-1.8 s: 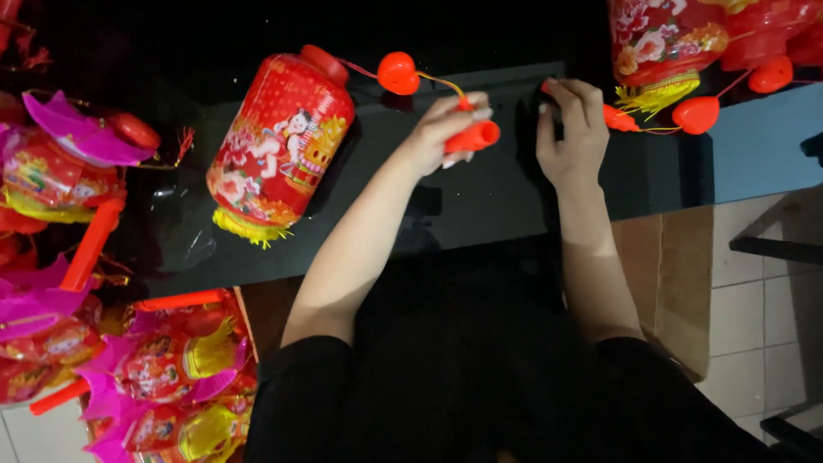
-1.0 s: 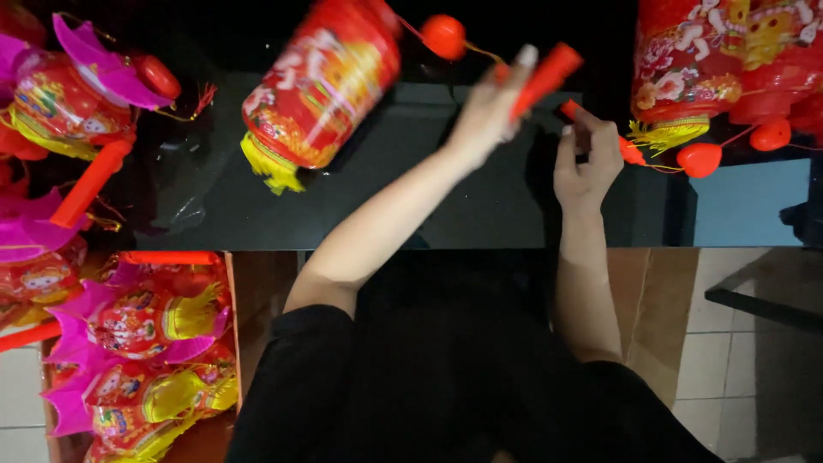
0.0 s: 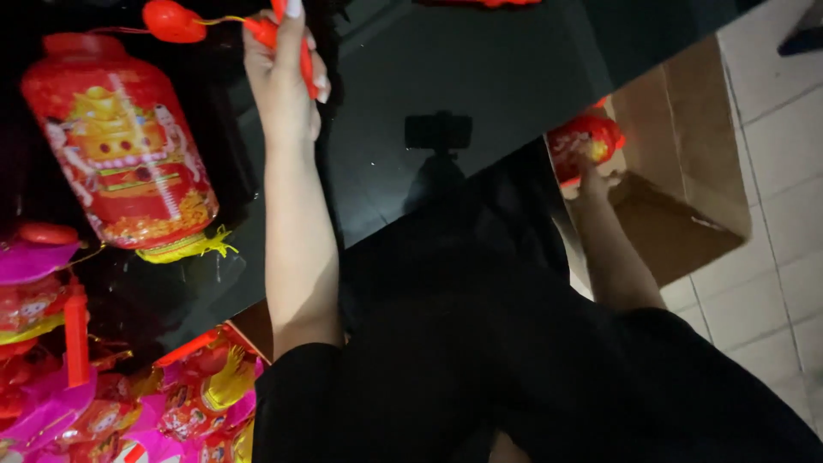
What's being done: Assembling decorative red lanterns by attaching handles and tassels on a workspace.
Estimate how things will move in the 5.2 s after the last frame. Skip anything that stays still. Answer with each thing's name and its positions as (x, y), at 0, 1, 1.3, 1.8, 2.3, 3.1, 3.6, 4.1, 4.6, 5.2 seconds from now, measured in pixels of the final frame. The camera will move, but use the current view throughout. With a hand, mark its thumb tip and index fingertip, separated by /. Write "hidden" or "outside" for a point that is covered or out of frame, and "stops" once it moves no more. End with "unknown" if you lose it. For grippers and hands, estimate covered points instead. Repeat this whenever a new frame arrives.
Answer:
red lantern with yellow tassel and cord: (585, 144) (656, 152) (748, 159) (703, 47) outside outside outside outside outside outside
red plastic handle tube: (300, 49) (288, 12) (271, 10) (307, 101) stops
red plastic handle tube: hidden (642, 98) (695, 63) (514, 83) (260, 111) (266, 45) (272, 60) (313, 43) (314, 43) (321, 41)
left hand: (289, 6)/(288, 30) (302, 9)/(281, 31) (283, 10)/(251, 29) (308, 27)/outside (266, 51)/(275, 52) outside (216, 5)/outside (246, 6)/outside (248, 8)/outside (250, 0)/outside
right hand: (581, 148)/(621, 174) (632, 190)/(706, 153) (625, 176)/(682, 119) (562, 76)/(583, 25) outside outside (305, 128)/(345, 94) (356, 86)/(373, 72) (346, 90)/(349, 74) (357, 79)/(368, 54)

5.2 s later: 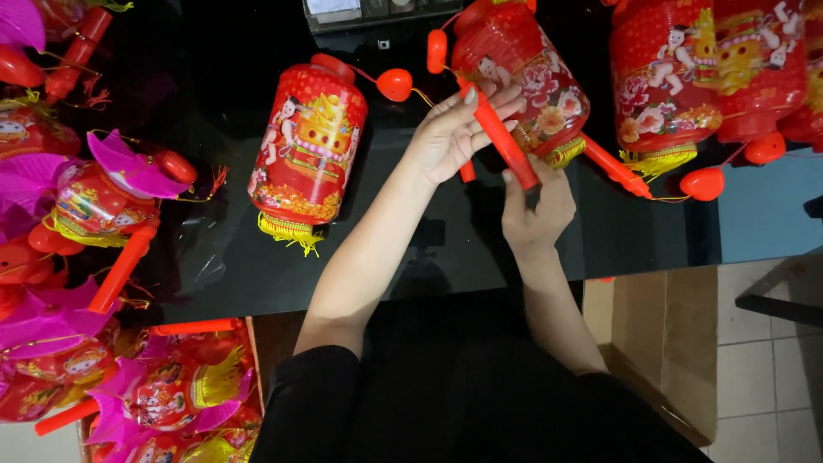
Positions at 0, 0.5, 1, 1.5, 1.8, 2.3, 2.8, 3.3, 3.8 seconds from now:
red lantern with yellow tassel and cord: (521, 80) (518, 80) (518, 77) (517, 74) (519, 75) (516, 80) (515, 65) (512, 57) (513, 85)
red plastic handle tube: (504, 139) (505, 149) (503, 141) (503, 131) (502, 136) (476, 148) (481, 132) (474, 115) (444, 158)
left hand: (476, 97)/(493, 93) (485, 102)/(507, 97) (481, 95)/(505, 91) (482, 94)/(506, 88) (473, 91)/(495, 82) (463, 82)/(495, 66) (445, 75)/(467, 79) (448, 72)/(472, 82) (445, 75)/(458, 80)
right hand: (511, 171)/(531, 160) (507, 173)/(522, 171) (506, 170)/(516, 164) (511, 162)/(516, 158) (509, 167)/(521, 151) (507, 169)/(493, 162) (478, 138)/(491, 115) (465, 115)/(473, 100) (443, 184)/(438, 182)

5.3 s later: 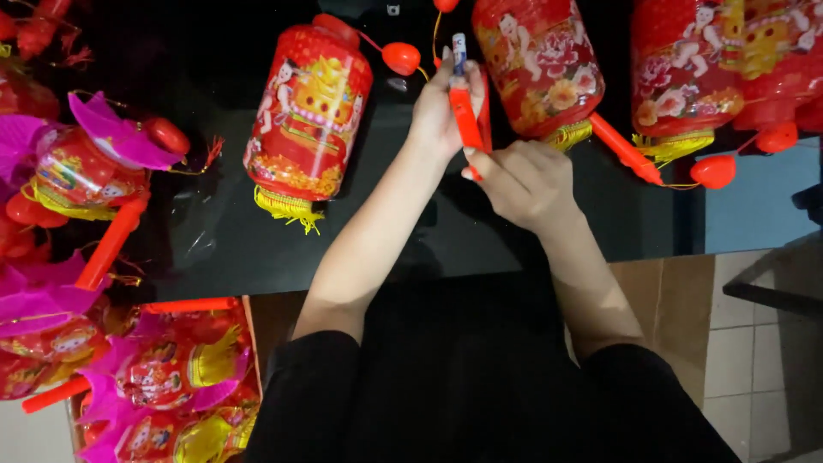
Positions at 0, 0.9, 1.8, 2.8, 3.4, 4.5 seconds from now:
red lantern with yellow tassel and cord: (538, 62) (538, 62) (550, 55) (573, 36) (550, 44) (556, 44)
red plastic handle tube: (467, 129) (512, 159) (504, 72) hidden (572, 124) (527, 126)
blue and white battery: (459, 54) (464, 46) (492, 43) (414, 33) stops
blue and white battery: hidden (465, 108) (469, 51) (416, 3) (439, 0) (439, 0)
left hand: (448, 54)/(459, 54) (453, 40)/(463, 50) (470, 56)/(469, 56) (480, 67)/(499, 80) (492, 76)/(495, 68) (504, 85)/(505, 70)
right hand: (467, 171)/(471, 154) (484, 119)/(486, 102) (479, 57)/(485, 54) outside (609, 132)/(614, 125) (530, 135)/(544, 126)

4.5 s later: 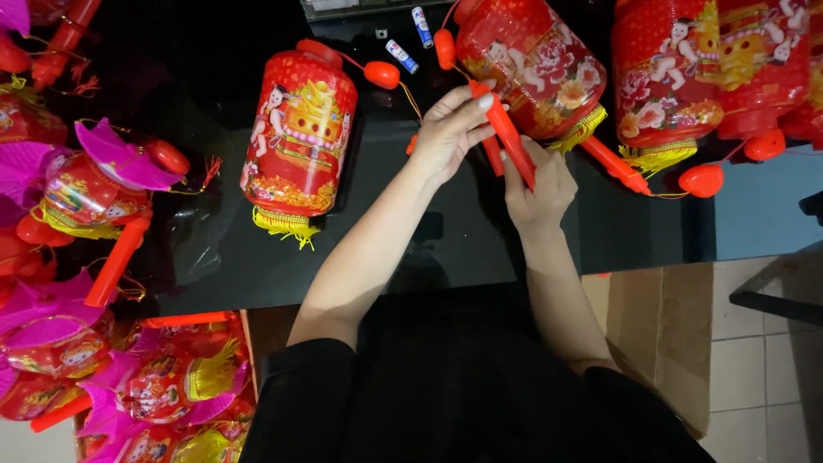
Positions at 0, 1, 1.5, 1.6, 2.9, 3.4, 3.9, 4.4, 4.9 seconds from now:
right hand: (513, 150)/(526, 142) (506, 153)/(523, 151) (524, 149)/(503, 172) (533, 145)/(504, 173) (515, 157)/(524, 156) (523, 155)/(516, 154) (517, 157)/(524, 148) (519, 156)/(559, 128) (504, 157)/(522, 154)

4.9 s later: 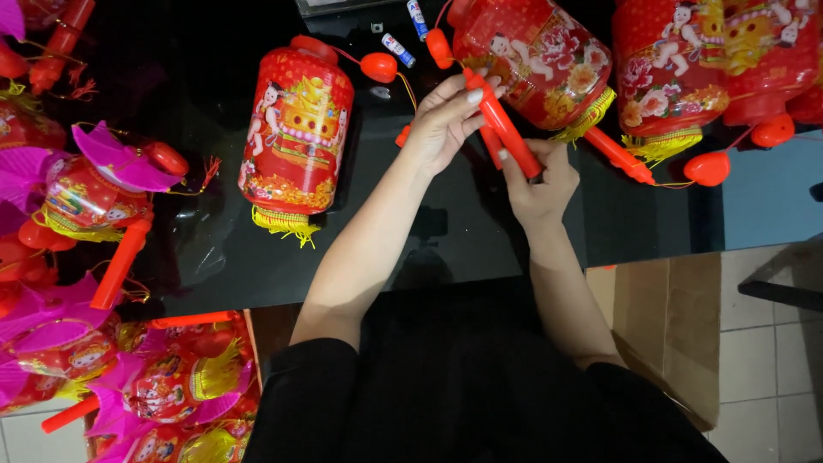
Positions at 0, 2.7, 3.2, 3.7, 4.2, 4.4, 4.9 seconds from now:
red lantern with yellow tassel and cord: (532, 57) hidden (665, 325) (677, 334) (617, 302) (618, 294) (639, 298)
red plastic handle tube: (494, 149) (496, 137) (485, 127) stops
red plastic handle tube: (511, 134) hidden (678, 353) (650, 365) hidden hidden hidden
left hand: (479, 97)/(483, 75) (512, 137)/(517, 133) (672, 311)/(677, 302) (655, 325)/(652, 295) (561, 326)/(578, 305) (563, 328)/(570, 308) (616, 346)/(624, 309)

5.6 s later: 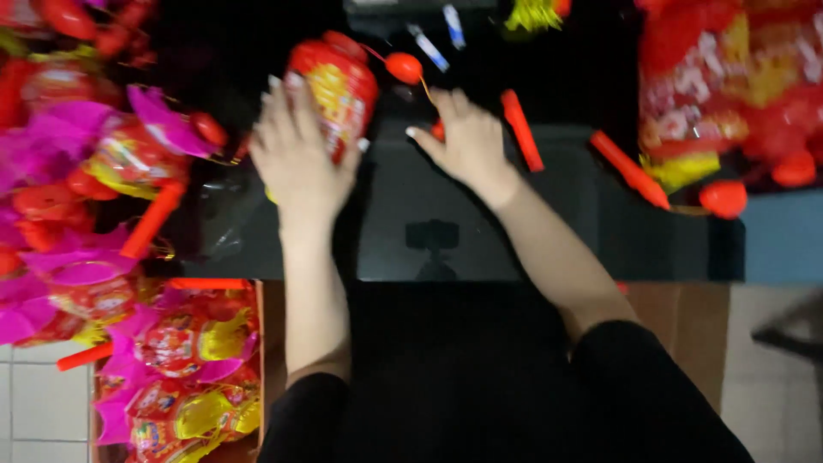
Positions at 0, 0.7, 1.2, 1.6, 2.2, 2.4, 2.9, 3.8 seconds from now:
red lantern with yellow tassel and cord: (329, 100) (324, 110) (301, 97) (331, 109) (315, 105) (322, 108) (327, 117) (335, 125)
red plastic handle tube: (522, 130) (522, 130) (518, 143) (447, 111) (436, 114) (441, 122) (436, 141) (444, 161)
blue and white battery: (431, 50) (431, 50) (431, 50) (431, 50) (434, 72) (468, 27) (472, 74) hidden
left hand: (361, 145)/(294, 81) (457, 120)/(461, 122) (422, 103)/(425, 112) (452, 134)/(419, 126) (442, 119)/(417, 128) (446, 134)/(419, 135) (433, 156)/(418, 149) (435, 166)/(446, 162)
right hand: (420, 129)/(437, 97) (446, 120)/(459, 98) (484, 124)/(507, 120) (478, 64)/(466, 59) (440, 73)/(443, 68) (468, 34)/outside (472, 74)/(472, 50) (444, 71)/(448, 25)

